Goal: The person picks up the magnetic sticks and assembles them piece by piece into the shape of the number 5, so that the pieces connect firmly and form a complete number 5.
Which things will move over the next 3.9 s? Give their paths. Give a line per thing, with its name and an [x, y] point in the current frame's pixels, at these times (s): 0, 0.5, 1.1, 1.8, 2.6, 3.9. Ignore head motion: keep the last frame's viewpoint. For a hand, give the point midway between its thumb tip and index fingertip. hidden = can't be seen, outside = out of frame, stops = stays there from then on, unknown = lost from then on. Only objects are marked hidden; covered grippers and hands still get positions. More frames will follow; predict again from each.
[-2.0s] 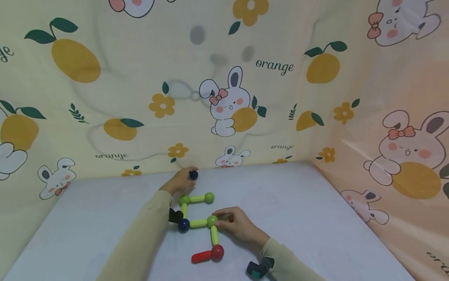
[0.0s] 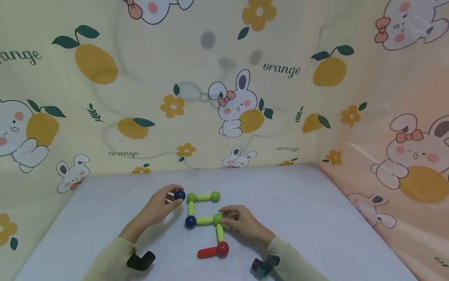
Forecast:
dark blue magnetic ball: [180, 195] [182, 214] [186, 231] [188, 245] [191, 250] [193, 250]
left hand: [187, 194] [190, 214] [195, 232] [196, 247] [198, 251] [198, 251]
right hand: [223, 216] [222, 213] [211, 239] [210, 253] stops

